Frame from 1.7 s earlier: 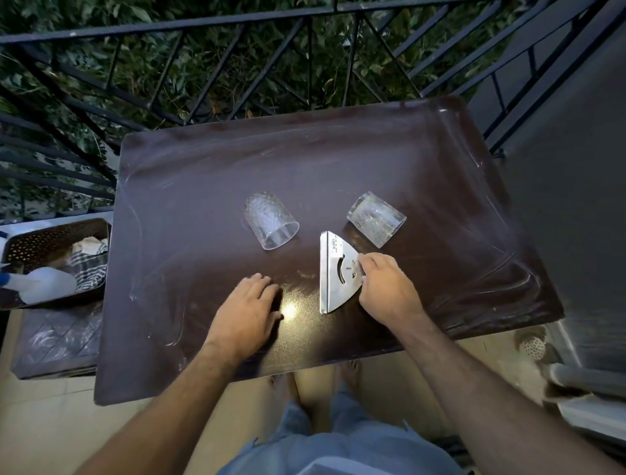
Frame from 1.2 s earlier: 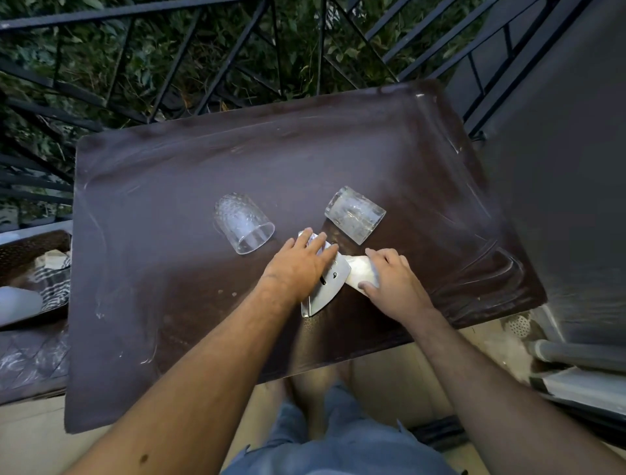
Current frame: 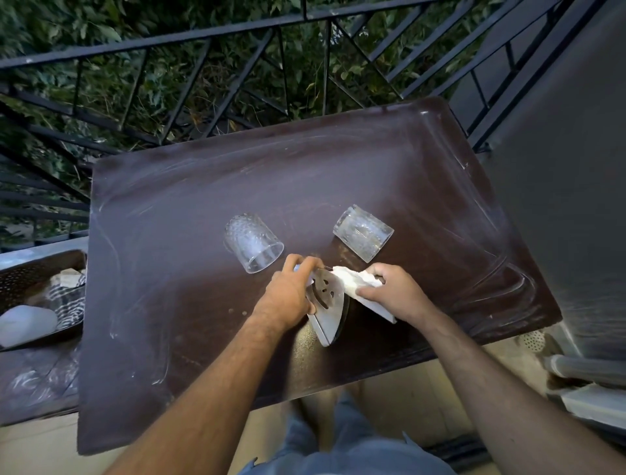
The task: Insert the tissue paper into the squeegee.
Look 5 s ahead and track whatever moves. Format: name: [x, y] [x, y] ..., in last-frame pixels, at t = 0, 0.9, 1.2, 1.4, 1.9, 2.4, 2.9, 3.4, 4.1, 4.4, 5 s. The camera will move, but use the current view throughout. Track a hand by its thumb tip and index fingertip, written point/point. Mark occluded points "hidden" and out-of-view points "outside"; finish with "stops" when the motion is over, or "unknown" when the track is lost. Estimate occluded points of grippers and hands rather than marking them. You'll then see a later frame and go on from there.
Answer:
triangular metal napkin holder: [328, 307] [311, 306] [310, 311] [308, 311] [308, 317] [310, 312] [311, 311] [315, 310] [283, 304] [218, 305] [23, 339]
white tissue paper: [360, 288] [317, 298] [313, 306] [313, 308] [312, 315] [311, 308] [313, 307] [316, 305] [285, 299] [228, 299] [50, 333]
left hand: [309, 314]/[323, 268] [308, 310]/[287, 285] [296, 308]/[287, 290] [291, 303]/[292, 297] [294, 322]/[309, 300] [277, 303]/[290, 302] [272, 309]/[289, 305] [280, 308]/[281, 287] [254, 313]/[263, 294] [182, 320]/[191, 299] outside
right hand: [357, 291]/[360, 283] [343, 312]/[320, 294] [342, 316]/[317, 301] [337, 320]/[314, 302] [334, 326]/[311, 314] [343, 319]/[327, 315] [343, 323]/[330, 317] [336, 325]/[335, 307] [299, 314]/[293, 292] [231, 315]/[224, 291] [22, 351]/[21, 326]

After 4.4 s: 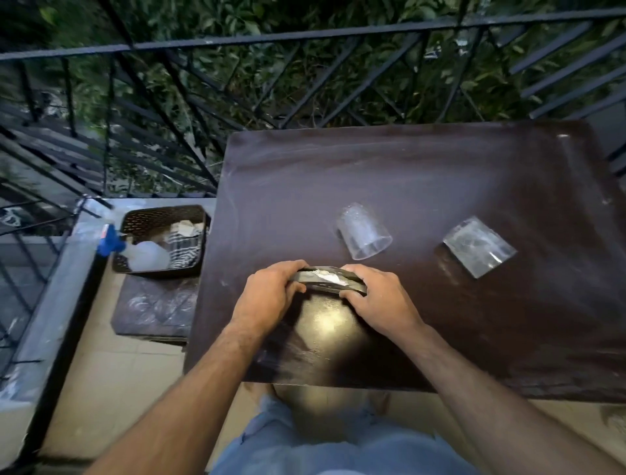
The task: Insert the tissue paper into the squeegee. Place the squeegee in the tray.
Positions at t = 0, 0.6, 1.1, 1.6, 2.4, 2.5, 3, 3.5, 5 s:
triangular metal napkin holder: [328, 280] [177, 269] [153, 287] [167, 296] [164, 292] stops
white tissue paper: [331, 278] [175, 267] [151, 285] [164, 294] [160, 290] [156, 288] stops
ribbed clear glass: [479, 247] [479, 247] [479, 247] [479, 247] [479, 247] [479, 247] [479, 247] [479, 247] [455, 229]
left hand: [298, 285]/[309, 268] [134, 277]/[145, 256] [113, 288]/[123, 274] [133, 296]/[140, 284] [129, 298]/[126, 283] [124, 298]/[120, 283] [150, 292]/[141, 272] [286, 257]/[281, 232] [385, 250]/[357, 208]
right hand: [343, 292]/[339, 268] [169, 275]/[170, 255] [151, 288]/[149, 271] [167, 291]/[169, 279] [169, 291]/[168, 273] [169, 290]/[168, 271] [198, 264]/[194, 250] [341, 229]/[339, 211] [430, 233]/[480, 218]

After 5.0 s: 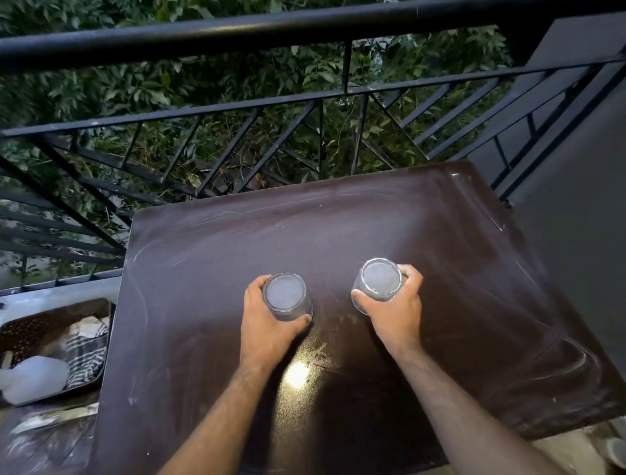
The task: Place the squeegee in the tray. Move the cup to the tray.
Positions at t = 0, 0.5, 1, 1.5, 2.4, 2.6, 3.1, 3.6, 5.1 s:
dimpled clear glass: [287, 296] [288, 299] [261, 301] [69, 349] outside outside [2, 458] stops
ribbed clear glass: [378, 283] [374, 289] [354, 287] [188, 304] [69, 420] [81, 438] [77, 438] stops
spray bottle with blue nozzle: [27, 380] [27, 380] [27, 380] [27, 380] [27, 380] [27, 380] [27, 380] [27, 380] outside
black and white checked cloth: [86, 351] [86, 351] [86, 351] [86, 351] [86, 351] [86, 351] [86, 351] [86, 351] [15, 346]
left hand: [312, 321]/[275, 281] [317, 326]/[277, 282] [287, 322]/[254, 285] [111, 359]/[56, 332] outside outside [20, 474]/outside outside outside
right hand: [353, 294]/[395, 271] [347, 303]/[392, 266] [324, 301]/[357, 268] [136, 331]/[176, 285] [19, 444]/[67, 397] [36, 467]/[82, 415] [43, 464]/[85, 414] [11, 436]/[59, 399] [31, 319]/[31, 325]

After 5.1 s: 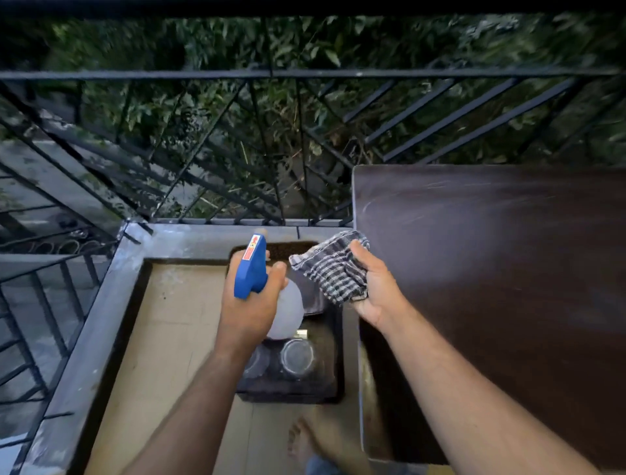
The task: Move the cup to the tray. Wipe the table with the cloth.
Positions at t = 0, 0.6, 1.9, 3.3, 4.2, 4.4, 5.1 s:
spray bottle with blue nozzle: [269, 294] [490, 314] [625, 238] outside [606, 228] [597, 225] [532, 236]
black and white checked cloth: [335, 266] [537, 328] outside outside outside outside outside
left hand: [281, 266]/[274, 265] [542, 289]/[520, 278] outside outside outside outside/[620, 206] [583, 194]/[552, 216]
right hand: [347, 246]/[330, 252] [552, 307]/[516, 306] outside outside outside outside outside

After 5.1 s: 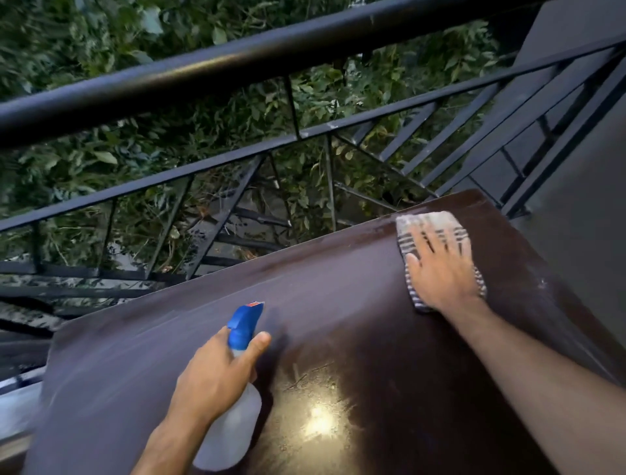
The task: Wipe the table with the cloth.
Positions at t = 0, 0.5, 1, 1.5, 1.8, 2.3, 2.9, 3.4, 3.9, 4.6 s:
spray bottle with blue nozzle: [233, 395] [212, 402] [130, 454] outside outside outside outside outside outside outside
black and white checked cloth: [439, 260] [285, 339] [359, 277] [210, 357] [252, 304] [160, 374] [178, 405] [106, 357] [90, 439] [188, 343]
left hand: [262, 326]/[247, 358] [231, 328]/[224, 352] [155, 376]/[150, 404] [113, 398]/[130, 407] [75, 416]/[104, 446] [36, 436]/[32, 457] [15, 443]/[30, 459] outside/[7, 463] outside outside
right hand: [415, 257]/[421, 229] [252, 362]/[244, 324] [335, 272]/[348, 255] [183, 372]/[174, 340] [226, 304]/[237, 269] [131, 392]/[123, 362] [149, 419]/[154, 372] [69, 368]/[77, 331] [60, 474]/[53, 454] [155, 352]/[163, 312]

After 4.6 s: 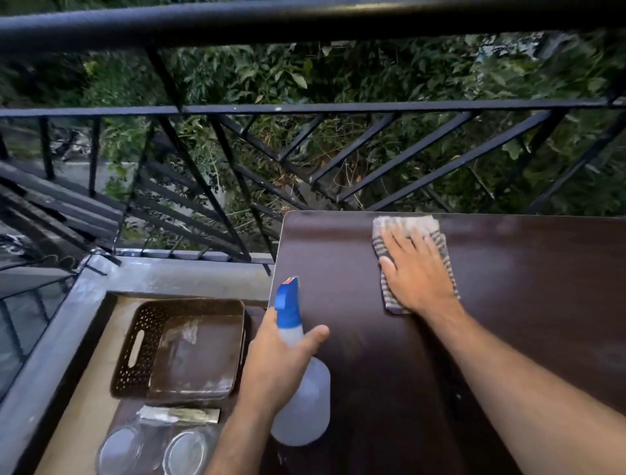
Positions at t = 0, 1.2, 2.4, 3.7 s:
spray bottle with blue nozzle: [296, 370] outside outside outside
black and white checked cloth: [414, 263] [315, 451] [344, 433] outside
left hand: [323, 323]/[301, 318] outside outside outside
right hand: [386, 259]/[390, 230] outside/[256, 446] [307, 450]/[293, 402] outside/[326, 468]

